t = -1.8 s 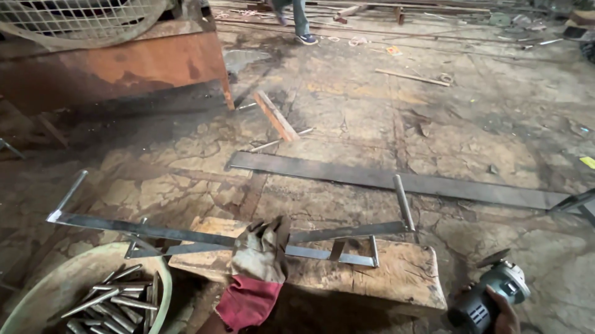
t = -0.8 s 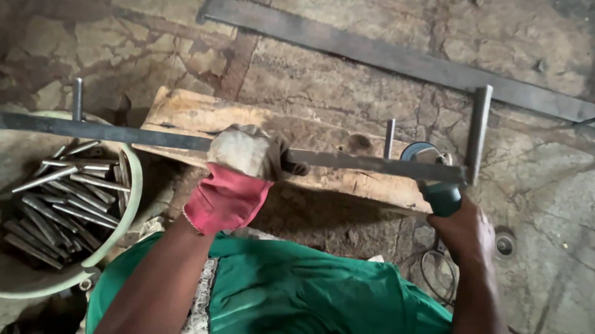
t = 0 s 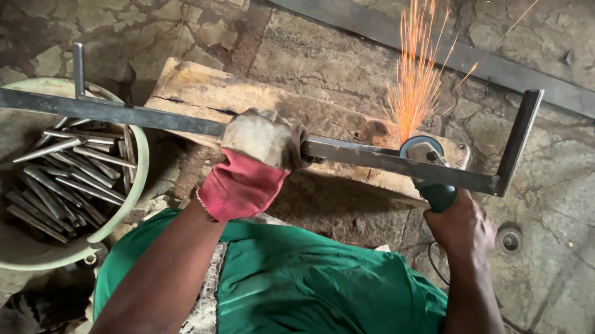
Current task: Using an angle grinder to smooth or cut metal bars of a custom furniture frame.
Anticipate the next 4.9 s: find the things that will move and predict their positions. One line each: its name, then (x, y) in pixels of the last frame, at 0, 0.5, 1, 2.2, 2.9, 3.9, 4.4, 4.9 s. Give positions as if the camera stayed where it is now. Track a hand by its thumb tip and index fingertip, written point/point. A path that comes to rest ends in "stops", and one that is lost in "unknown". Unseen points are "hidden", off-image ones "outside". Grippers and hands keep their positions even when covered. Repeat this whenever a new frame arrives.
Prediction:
teal angle grinder: (436, 187) (435, 188) (437, 187) (438, 190) (444, 192) (451, 204) stops
welded metal bar frame: (232, 132) (235, 130) (233, 132) (233, 131) (241, 133) (246, 145) stops
left hand: (305, 153)/(294, 147) (304, 143)/(292, 140) (305, 145)/(297, 142) (305, 146)/(293, 143) (301, 150)/(323, 124) (310, 176)/(328, 171) (316, 182)/(333, 181) (355, 184)/(369, 165)
right hand: (428, 214)/(451, 191) (427, 213)/(450, 191) (429, 208)/(451, 192) (432, 214)/(453, 192) (439, 217)/(461, 195) (444, 225)/(465, 211) (445, 225)/(466, 208) (446, 225)/(466, 217)

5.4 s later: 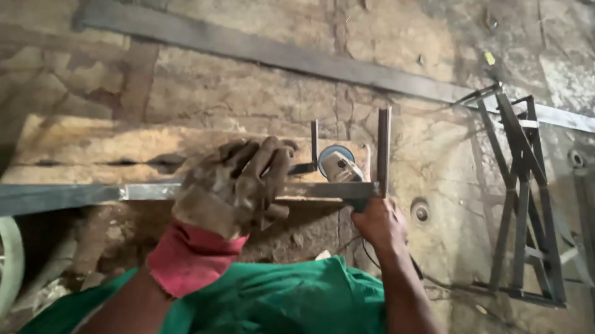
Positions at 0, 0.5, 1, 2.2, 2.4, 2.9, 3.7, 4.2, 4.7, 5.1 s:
welded metal bar frame: (125, 192) (128, 187) (142, 183) (106, 199) (106, 196) (100, 197) (107, 193) stops
left hand: (296, 212)/(289, 147) (294, 221)/(288, 147) (299, 210)/(291, 142) (266, 197)/(268, 143) (285, 200)/(267, 137) (266, 180)/(265, 137) (263, 174)/(267, 135) (254, 170)/(260, 135) (254, 168)/(257, 133) (272, 185)/(268, 140)
right hand: (364, 216)/(376, 216) (360, 216)/(371, 208) (352, 217)/(364, 207) (347, 212)/(357, 192) (347, 213)/(360, 192) (349, 215)/(361, 189) (347, 210)/(359, 191) (350, 211)/(361, 190) (347, 213)/(357, 188) (343, 212)/(355, 189)

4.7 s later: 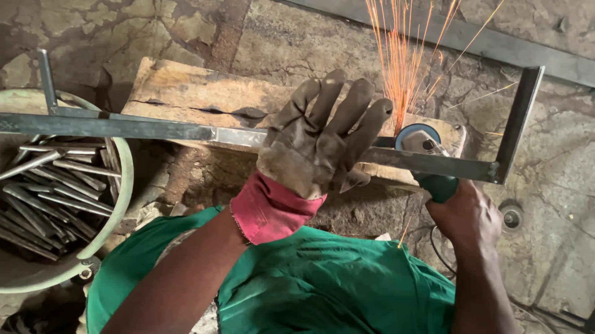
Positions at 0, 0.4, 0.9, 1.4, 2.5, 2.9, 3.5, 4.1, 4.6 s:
teal angle grinder: (435, 179) (433, 180) (443, 175) (435, 179) (433, 179) (445, 177) (437, 175) (435, 173) (437, 162)
welded metal bar frame: (216, 134) (218, 135) (212, 134) (216, 134) (217, 134) (219, 135) (219, 130) (218, 132) (225, 117)
left hand: (354, 134)/(370, 94) (370, 156)/(381, 105) (374, 168)/(373, 95) (369, 193)/(374, 112) (371, 194)/(378, 108) (369, 195)/(379, 106) (376, 188)/(388, 105) (370, 191)/(387, 104) (347, 183)/(355, 149)
right hand: (432, 204)/(452, 180) (428, 202)/(448, 179) (436, 201)/(456, 171) (429, 200)/(447, 175) (430, 201)/(450, 177) (436, 196)/(456, 178) (432, 198)/(454, 172) (429, 194)/(449, 167) (433, 190)/(454, 171)

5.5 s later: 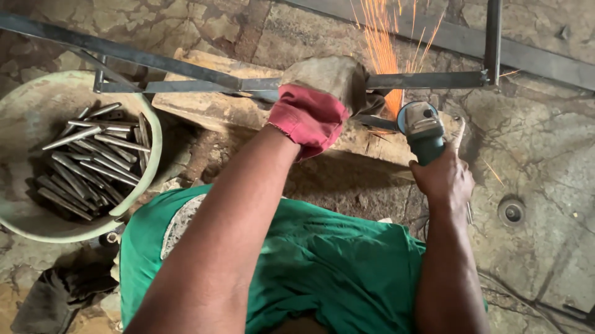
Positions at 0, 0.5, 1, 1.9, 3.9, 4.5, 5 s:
left hand: (345, 114)/(337, 120) (348, 112)/(344, 119) (349, 114)/(341, 119) (384, 95)/(361, 88) (351, 113)/(345, 120) (357, 90)/(355, 87) (359, 87)/(355, 85)

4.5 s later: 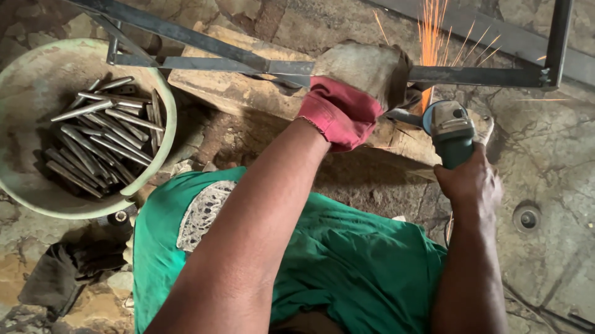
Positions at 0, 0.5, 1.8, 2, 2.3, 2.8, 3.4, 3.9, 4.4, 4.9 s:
teal angle grinder: (454, 146) (450, 145) (448, 146) (446, 147) (444, 148) (451, 144) (451, 145) (455, 157) (454, 151) (492, 164)
welded metal bar frame: (269, 67) (268, 71) (274, 68) (271, 67) (268, 69) (267, 68) (272, 65) (256, 74) (262, 70) (258, 49)
left hand: (390, 86)/(387, 83) (393, 83)/(388, 81) (408, 92)/(394, 84) (407, 93)/(393, 83) (412, 98)/(388, 84) (388, 88)/(386, 72) (351, 99)/(364, 90) (368, 105)/(358, 99) (382, 88)/(374, 79) (348, 52)/(372, 44)
right hand: (437, 170)/(475, 145) (434, 169)/(473, 146) (434, 170)/(472, 144) (432, 172)/(465, 151) (431, 172)/(465, 144) (438, 169)/(468, 144) (437, 168)/(472, 144) (438, 175)/(479, 153) (439, 166)/(470, 149) (471, 158)/(486, 153)

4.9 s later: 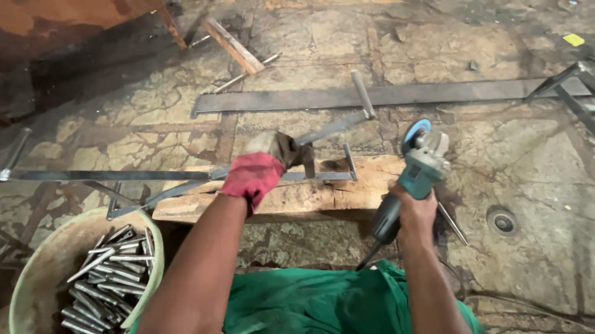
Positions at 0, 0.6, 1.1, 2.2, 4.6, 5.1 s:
teal angle grinder: (412, 186) (391, 180) (397, 192) (426, 197) hidden (442, 188)
welded metal bar frame: (212, 174) (209, 176) (208, 179) (190, 187) (181, 169) (191, 117)
left hand: (274, 153)/(287, 142) (273, 171)/(276, 180) (269, 158)/(282, 144) (233, 153)/(242, 150) (176, 163)/(166, 154) (151, 67)/(157, 60)
right hand: (393, 188)/(406, 179) (368, 186)/(392, 174) (375, 199)/(391, 188) (422, 184)/(412, 188) unknown

